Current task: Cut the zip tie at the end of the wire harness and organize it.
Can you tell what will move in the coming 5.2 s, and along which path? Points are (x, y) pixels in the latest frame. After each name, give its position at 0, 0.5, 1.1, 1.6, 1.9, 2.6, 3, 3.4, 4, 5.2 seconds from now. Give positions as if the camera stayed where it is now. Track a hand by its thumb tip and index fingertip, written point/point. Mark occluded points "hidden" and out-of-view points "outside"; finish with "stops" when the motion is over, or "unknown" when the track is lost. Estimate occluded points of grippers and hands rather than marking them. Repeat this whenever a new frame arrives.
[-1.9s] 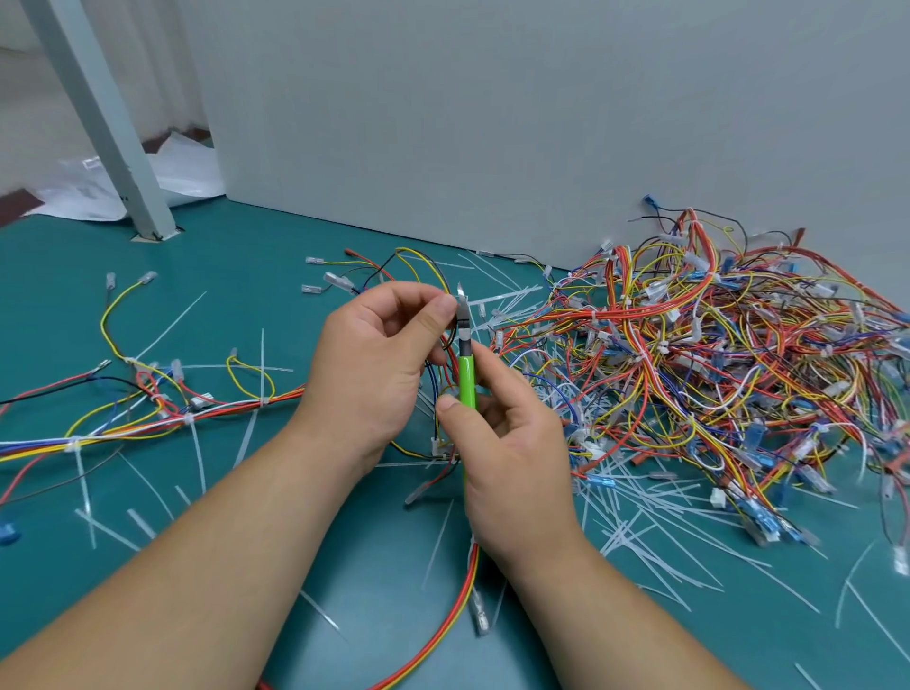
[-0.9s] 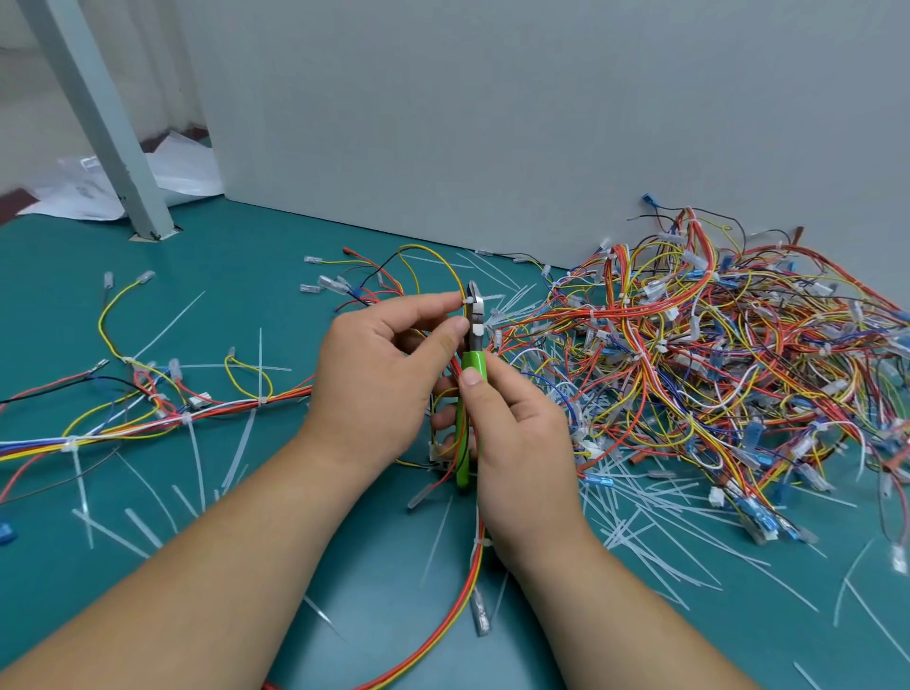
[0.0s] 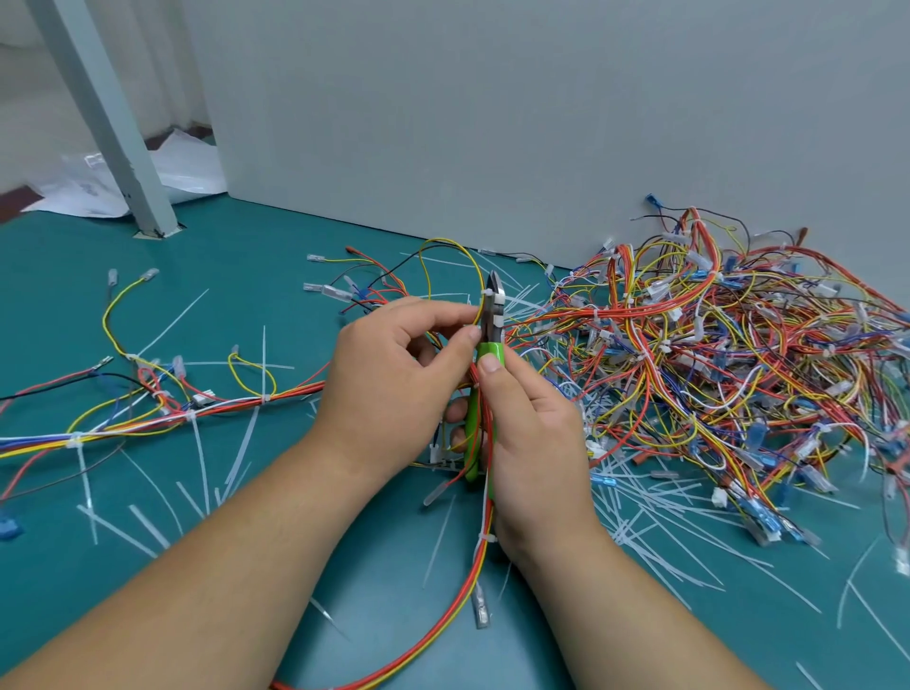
green-handled wire cutters: (491, 349) (494, 350) (491, 348) (495, 351) (497, 352) (488, 355) (511, 352) (488, 356) (490, 352) (498, 353)
multicolored wire harness with zip ties: (472, 376) (471, 359) (467, 374) (465, 377) (470, 375) (465, 361) (467, 354) (465, 347) (460, 362) (473, 381)
left hand: (475, 325)/(489, 312) (470, 319)/(488, 313) (477, 319)/(490, 307) (475, 319)/(486, 289) (481, 324)/(494, 294) (467, 310)/(468, 319) (444, 292)/(440, 333) (441, 285)/(452, 316) (463, 306)/(476, 340) (484, 321)/(485, 296)
right hand: (477, 357)/(447, 341) (468, 366)/(465, 333) (475, 363)/(463, 334) (468, 363)/(476, 330) (476, 363)/(476, 330) (472, 368)/(467, 343) (483, 365)/(493, 332) (462, 367)/(483, 321) (478, 359)/(475, 312) (484, 363)/(448, 369)

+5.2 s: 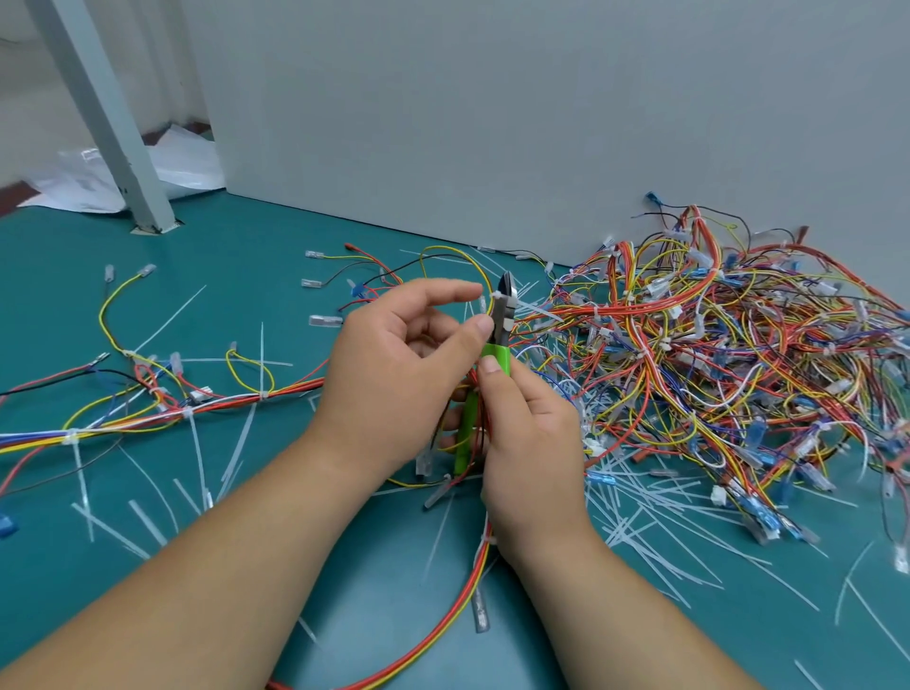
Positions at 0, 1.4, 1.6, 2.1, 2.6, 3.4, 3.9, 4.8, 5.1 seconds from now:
right hand: (483, 360)/(447, 366) (492, 353)/(452, 369) (493, 353)/(448, 380) (492, 352)/(448, 385) (491, 352)/(451, 394) (489, 351)/(440, 371) (488, 352)/(441, 364) (484, 353)/(445, 376) (490, 351)/(446, 358)

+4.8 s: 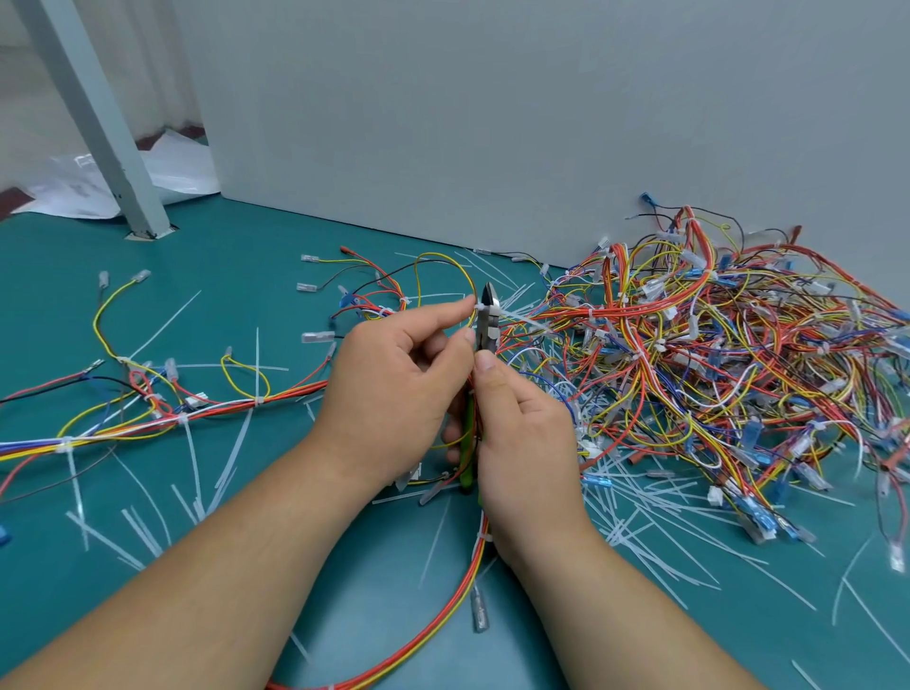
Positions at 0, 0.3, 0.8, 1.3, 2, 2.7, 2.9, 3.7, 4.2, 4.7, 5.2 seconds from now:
right hand: (480, 357)/(441, 380) (485, 355)/(441, 362) (487, 356)/(442, 363) (483, 354)/(444, 380) (470, 360)/(449, 370) (472, 361)/(452, 372) (472, 359)/(457, 384) (479, 357)/(456, 376) (480, 359)/(455, 365) stops

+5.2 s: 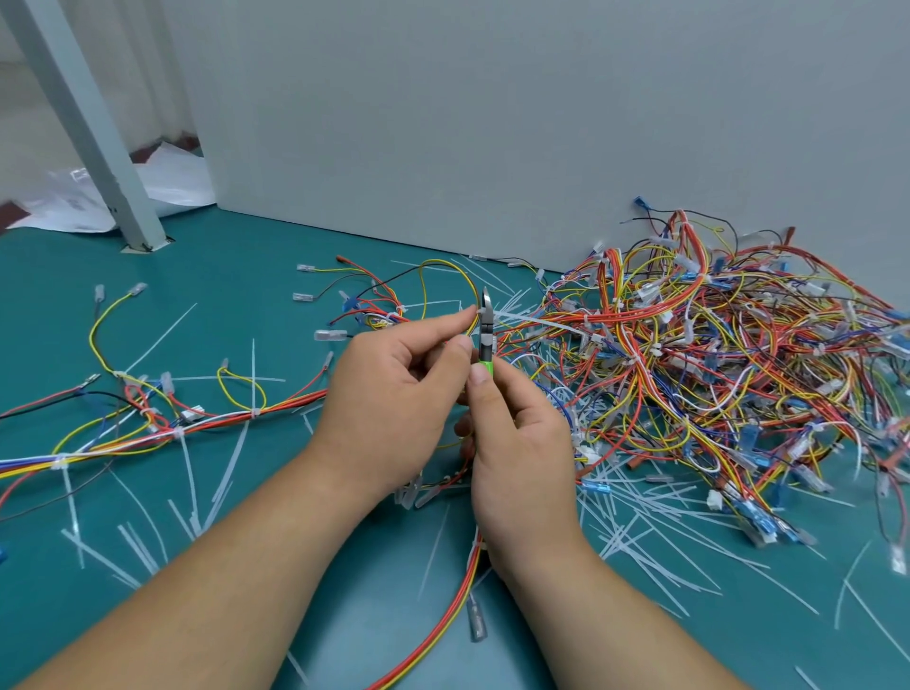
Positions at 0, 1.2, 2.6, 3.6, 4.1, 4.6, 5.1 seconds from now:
left hand: (465, 335)/(486, 305) (454, 325)/(476, 301) (452, 327)/(475, 299) (452, 325)/(476, 302) (457, 322)/(475, 305) (457, 321)/(469, 313) (457, 332)/(464, 340)

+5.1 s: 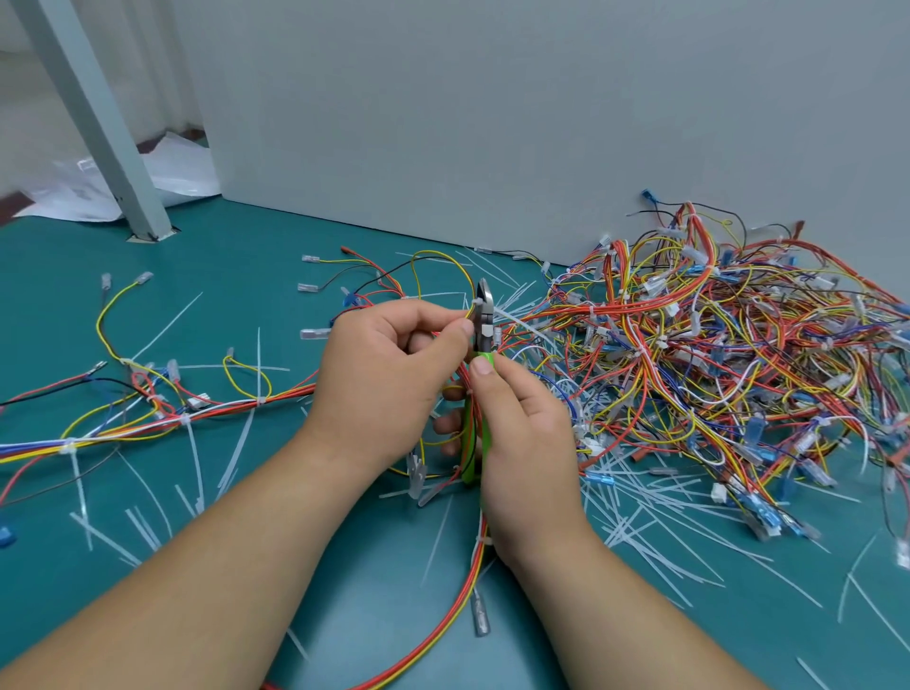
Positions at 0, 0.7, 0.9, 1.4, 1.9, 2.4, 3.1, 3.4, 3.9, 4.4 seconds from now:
green-handled wire cutters: (485, 356) (480, 358) (479, 356) (485, 356) (482, 354) (479, 355) (480, 357) (481, 354) (467, 359) (465, 359)
multicolored wire harness with zip ties: (464, 373) (452, 359) (452, 359) (457, 365) (455, 361) (455, 360) (454, 364) (456, 371) (441, 374) (441, 378)
left hand: (462, 322)/(469, 329) (450, 300)/(455, 330) (454, 301)/(457, 332) (464, 312)/(467, 334) (460, 305)/(465, 328) (453, 304)/(459, 329) (454, 306)/(461, 326) (463, 320)/(467, 333) (440, 323)/(443, 287) (437, 323)/(445, 288)
right hand: (471, 363)/(445, 366) (457, 365)/(453, 350) (455, 360)/(449, 354) (458, 361)/(450, 360) (460, 360)/(453, 370) (460, 362)/(455, 368) (460, 366)/(455, 372) (461, 364)/(452, 351) (446, 369)/(442, 351) (445, 369)/(439, 362)

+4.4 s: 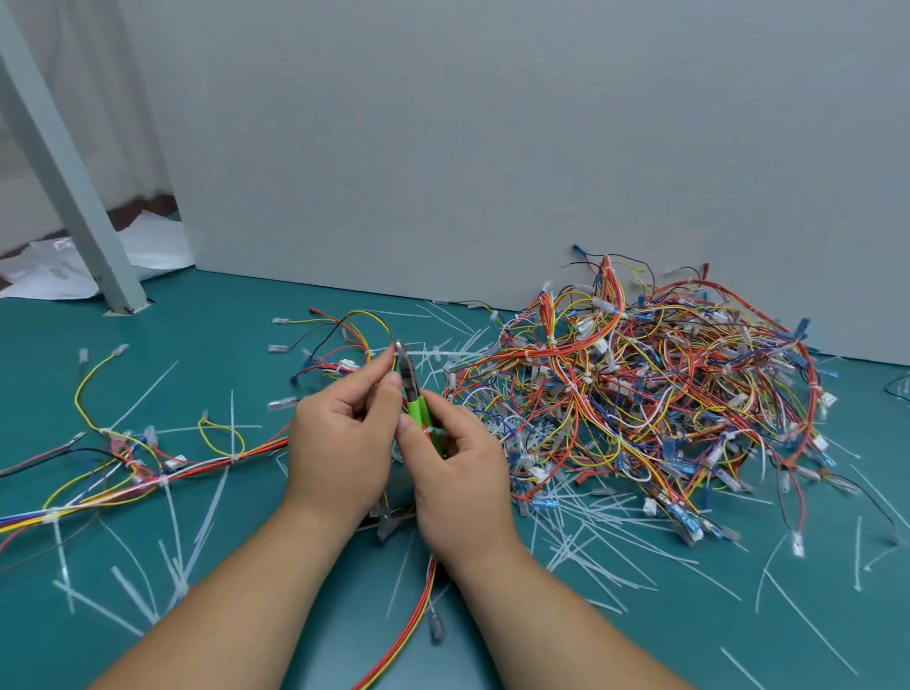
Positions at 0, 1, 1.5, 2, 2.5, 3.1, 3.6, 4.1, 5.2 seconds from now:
green-handled wire cutters: (417, 405) (416, 407) (422, 405) (421, 405) (422, 405) (421, 401) (423, 403) (422, 403) (412, 382)
multicolored wire harness with zip ties: (397, 424) (398, 416) (406, 416) (405, 416) (405, 418) (406, 403) (408, 409) (406, 411) (391, 396)
left hand: (392, 375)/(396, 346) (393, 377)/(402, 344) (402, 371)/(413, 351) (399, 372)/(412, 355) (401, 370)/(412, 357) (395, 366)/(412, 355) (398, 367)/(415, 357) (399, 368)/(413, 359) (386, 359)/(398, 332)
right hand: (399, 416)/(395, 410) (397, 419)/(392, 413) (407, 411)/(404, 428) (403, 418)/(396, 419) (406, 413)/(401, 433) (387, 438)/(404, 379) (396, 423)/(405, 375) (393, 423)/(401, 401) (391, 389)/(391, 405)

